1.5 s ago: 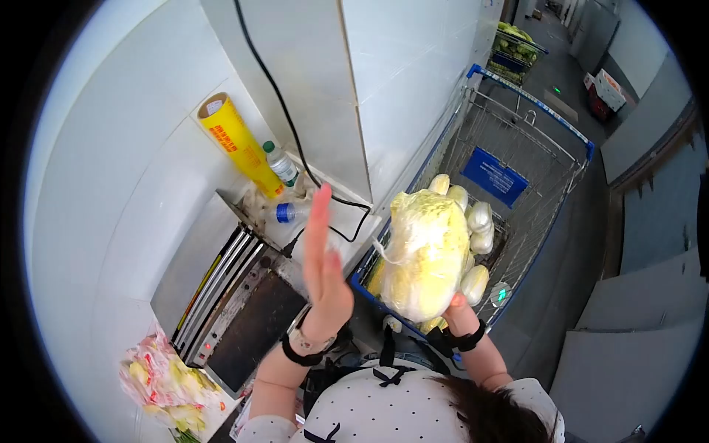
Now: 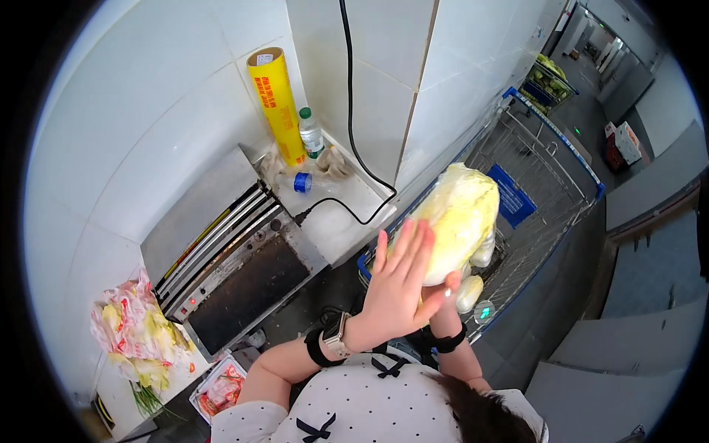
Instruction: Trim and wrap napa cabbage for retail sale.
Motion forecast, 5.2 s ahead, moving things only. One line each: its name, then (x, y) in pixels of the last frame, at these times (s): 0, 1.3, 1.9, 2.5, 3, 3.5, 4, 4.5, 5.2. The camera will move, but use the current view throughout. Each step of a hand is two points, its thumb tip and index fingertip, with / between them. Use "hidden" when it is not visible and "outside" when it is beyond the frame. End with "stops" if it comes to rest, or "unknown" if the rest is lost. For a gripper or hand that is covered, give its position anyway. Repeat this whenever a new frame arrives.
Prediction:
film-wrapped napa cabbage: (452, 224) (418, 274) (415, 275) (409, 293) (412, 302) (407, 295) (404, 284) (425, 257) (389, 268)
left hand: (441, 287)/(428, 228) (400, 201)/(411, 196) (385, 202)/(391, 196) (377, 187)/(385, 202) (362, 196)/(362, 206) (375, 217)/(354, 207) (381, 240)/(368, 232) (402, 325)/(407, 297) (345, 229)/(387, 201)
right hand: (450, 271)/(443, 227) (469, 303)/(409, 244) (473, 298)/(400, 254) (464, 312)/(401, 269) (458, 304)/(401, 286) (452, 291)/(398, 281) (443, 285)/(393, 264) (445, 303)/(405, 253) (384, 308)/(439, 263)

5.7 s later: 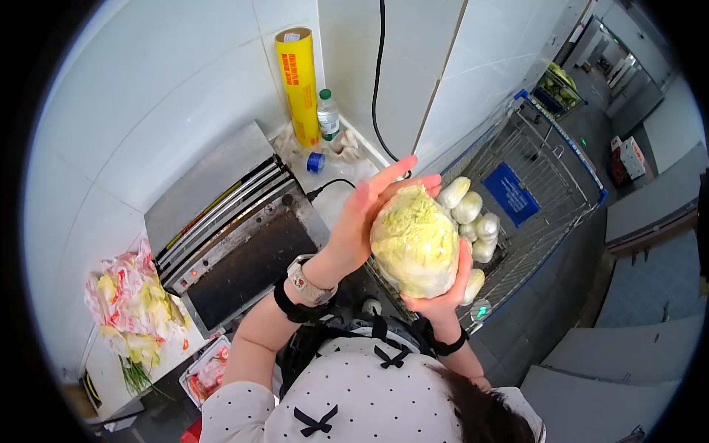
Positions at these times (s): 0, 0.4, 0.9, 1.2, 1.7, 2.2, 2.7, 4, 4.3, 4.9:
film-wrapped napa cabbage: (415, 241) (413, 263) (414, 274) (413, 273) (416, 276) (418, 268) (432, 258) (425, 214) (409, 217) (496, 228)
left hand: (360, 176)/(421, 166) (359, 270)/(418, 235) (376, 301)/(411, 233) (379, 290)/(394, 227) (383, 214)/(452, 221) (402, 220)/(449, 227) (446, 259)/(444, 201) (392, 184)/(421, 187) (389, 178)/(424, 188) (397, 217)/(401, 211)
right hand: (399, 290)/(458, 244) (398, 301)/(467, 267) (431, 285)/(463, 286) (440, 284)/(463, 288) (438, 288)/(473, 287) (404, 298)/(474, 269) (417, 311)/(455, 246) (413, 269)/(475, 223) (429, 263)/(455, 228) (497, 226)/(497, 236)

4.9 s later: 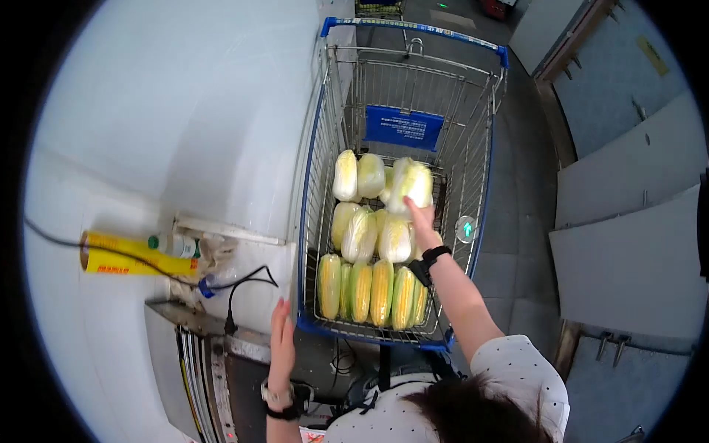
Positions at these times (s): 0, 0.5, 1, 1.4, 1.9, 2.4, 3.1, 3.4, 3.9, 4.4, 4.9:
film-wrapped napa cabbage: (410, 186) (437, 178) (440, 186) (440, 186) hidden hidden hidden hidden hidden hidden hidden
napa cabbage: hidden hidden hidden hidden (332, 440) (332, 440) (335, 438) (336, 435) outside outside outside
red and white printed paper wrapper: hidden hidden hidden hidden (332, 440) (332, 440) (335, 438) (336, 435) outside outside outside
left hand: (287, 320)/(287, 303) (293, 319)/(296, 314) (254, 393)/(263, 392) outside outside outside outside outside outside unknown
right hand: (405, 197)/(416, 197) (427, 187)/(454, 175) (352, 235)/(352, 222) outside outside outside (340, 437)/outside (344, 434)/(331, 441) outside outside outside

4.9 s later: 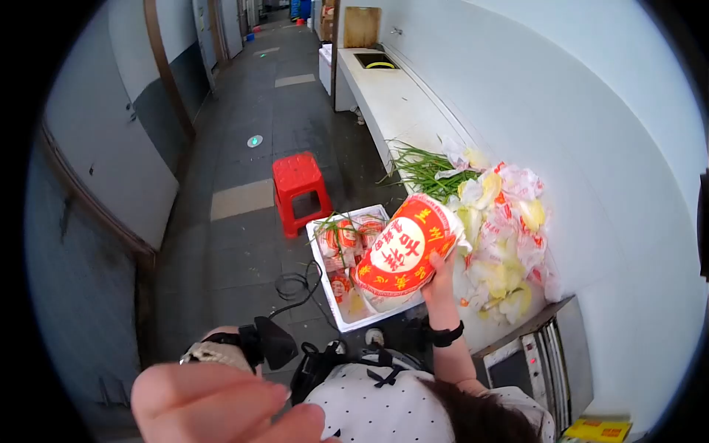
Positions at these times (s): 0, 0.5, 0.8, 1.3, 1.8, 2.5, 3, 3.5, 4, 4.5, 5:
napa cabbage: (408, 250) (410, 243) (408, 226) (386, 234) (394, 244) hidden hidden hidden (511, 358) (509, 338) (506, 322)
red and white printed paper wrapper: (408, 248) (410, 243) (408, 226) (390, 234) (395, 243) (386, 251) (389, 287) (428, 317) (461, 340) (486, 358) (447, 318)
left hand: outside (373, 192)/(425, 218) (357, 207)/(397, 205) (337, 220)/(372, 216) (357, 234)/(376, 229) unknown
right hand: (428, 255)/(447, 231) (411, 285)/(401, 298) (444, 250)/(456, 217) (434, 240)/(435, 235) (430, 246)/(434, 247) (355, 322)/(353, 310) (408, 339)/(413, 331) (442, 355)/(442, 345) (486, 394)/(534, 371) (546, 373)/(547, 370) (530, 334)/(537, 329)

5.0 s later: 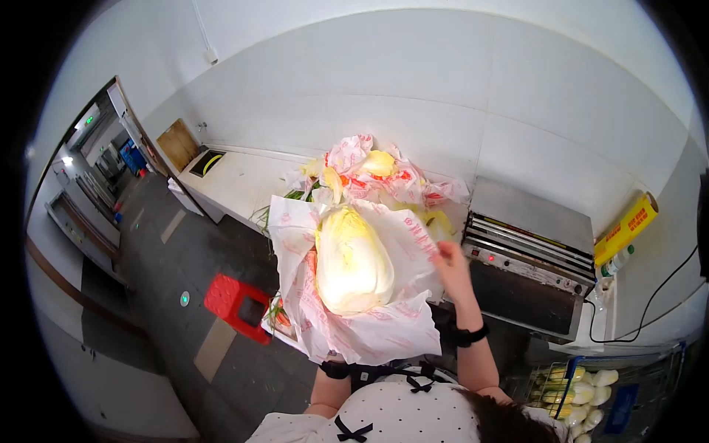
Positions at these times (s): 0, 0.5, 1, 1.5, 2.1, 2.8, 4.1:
napa cabbage: (371, 276) (372, 265) (397, 270) hidden hidden (464, 255) (442, 221)
red and white printed paper wrapper: (354, 308) (376, 295) (397, 280) (393, 279) (358, 228) (298, 162) (277, 203)
right hand: (434, 255)/(439, 244) (381, 270)/(393, 246) (392, 265)/(386, 260) (406, 271)/(392, 266) (434, 273)/(414, 260) (484, 273)/(463, 247) (497, 299)/(520, 270)

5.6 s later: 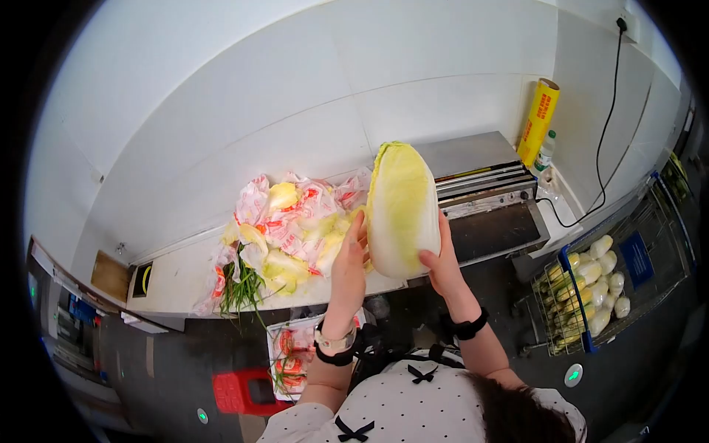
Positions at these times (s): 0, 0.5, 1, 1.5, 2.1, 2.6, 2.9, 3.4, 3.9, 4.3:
napa cabbage: (402, 210) (425, 217) (413, 224) (418, 221) (391, 229) (375, 228) (387, 240) (402, 239) (294, 238) (238, 282)
outer cabbage leaf: hidden hidden hidden hidden hidden (377, 220) (388, 222) (461, 235) (401, 280) (303, 227)
left hand: (351, 236)/(361, 215) (377, 233)/(372, 211) (365, 215)/(397, 207) (359, 220)/(395, 208) (347, 249)/(383, 224) (366, 257)/(372, 227) (367, 249)/(376, 230) (365, 233)/(397, 222) (259, 250)/(282, 223) (225, 295)/(235, 270)
right hand: (413, 253)/(431, 207) (466, 228)/(419, 218) (458, 223)/(409, 214) (458, 226)/(408, 216) (437, 244)/(430, 239) (392, 257)/(413, 192) (398, 243)/(402, 219) (438, 267)/(444, 245) (410, 292)/(406, 279) (299, 214)/(304, 206)

